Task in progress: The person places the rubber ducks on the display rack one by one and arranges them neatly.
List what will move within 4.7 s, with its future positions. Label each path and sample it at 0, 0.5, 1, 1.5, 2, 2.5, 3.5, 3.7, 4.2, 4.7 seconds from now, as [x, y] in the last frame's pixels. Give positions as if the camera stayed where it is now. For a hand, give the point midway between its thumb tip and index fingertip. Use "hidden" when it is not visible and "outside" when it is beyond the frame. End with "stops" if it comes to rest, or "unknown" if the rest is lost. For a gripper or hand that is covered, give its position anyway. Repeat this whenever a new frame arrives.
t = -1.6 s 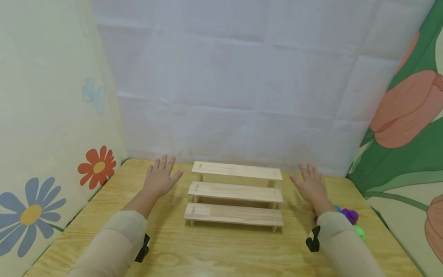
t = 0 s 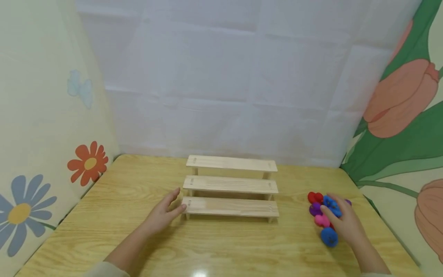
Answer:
blue rubber duck: [329, 237] [329, 237] [329, 237] [329, 236] [327, 236] [327, 236] [313, 216] [307, 211] [291, 197] [278, 186]
right hand: [308, 199] [315, 213] [313, 223] [310, 228] [309, 230] [309, 231] [296, 211] [290, 206] [276, 192] [264, 183]

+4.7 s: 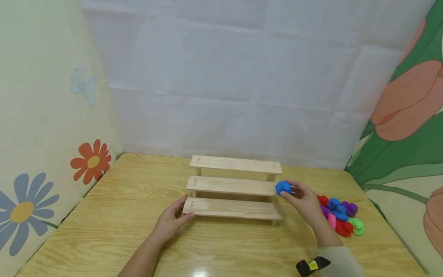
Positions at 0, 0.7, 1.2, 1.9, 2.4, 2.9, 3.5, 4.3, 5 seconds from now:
blue rubber duck: [283, 189] [263, 172] [249, 165] [231, 160] [220, 159] [212, 159] stops
right hand: [268, 185] [248, 169] [234, 161] [216, 156] [204, 155] [196, 155] [193, 155] [198, 154] [213, 158]

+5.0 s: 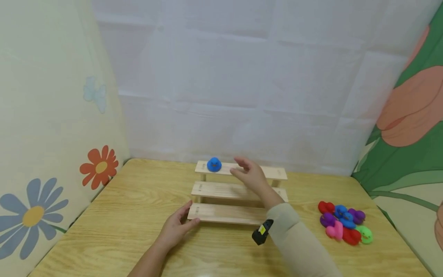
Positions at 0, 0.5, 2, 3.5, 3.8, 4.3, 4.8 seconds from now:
right hand: [218, 163] [231, 167] [294, 194] [346, 220] [353, 221] [351, 223] [347, 224]

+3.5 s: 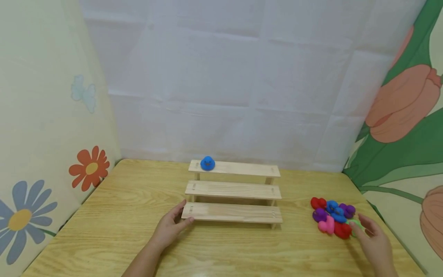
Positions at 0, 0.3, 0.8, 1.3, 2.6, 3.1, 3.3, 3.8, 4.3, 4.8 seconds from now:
green rubber duck: [354, 227] [354, 227] [355, 228] [354, 227] [345, 210] [322, 198] [311, 192] [295, 183] [277, 175] [260, 169]
right hand: [337, 215] [344, 216] [342, 218] [339, 219] [331, 205] [307, 191] [296, 187] [279, 178] [262, 170] [245, 164]

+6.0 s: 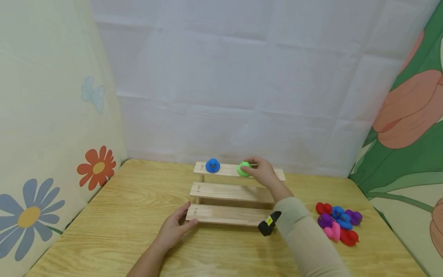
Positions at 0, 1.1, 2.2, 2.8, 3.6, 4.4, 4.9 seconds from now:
right hand: [228, 163] [227, 162] [242, 164] [257, 169] [276, 175] [304, 188] [321, 199]

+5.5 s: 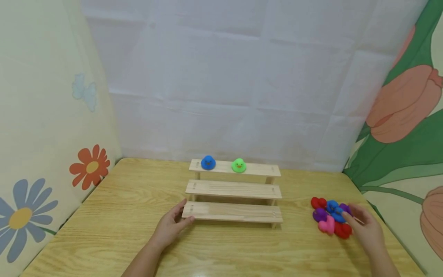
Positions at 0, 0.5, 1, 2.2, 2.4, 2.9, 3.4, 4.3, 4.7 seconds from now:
red rubber duck: [343, 230] [343, 230] [342, 230] [345, 232] [344, 233] [344, 232] [342, 228] [335, 213] [319, 198]
right hand: [329, 206] [335, 214] [330, 219] [326, 223] [326, 225] [325, 225] [326, 222] [317, 208] [303, 193]

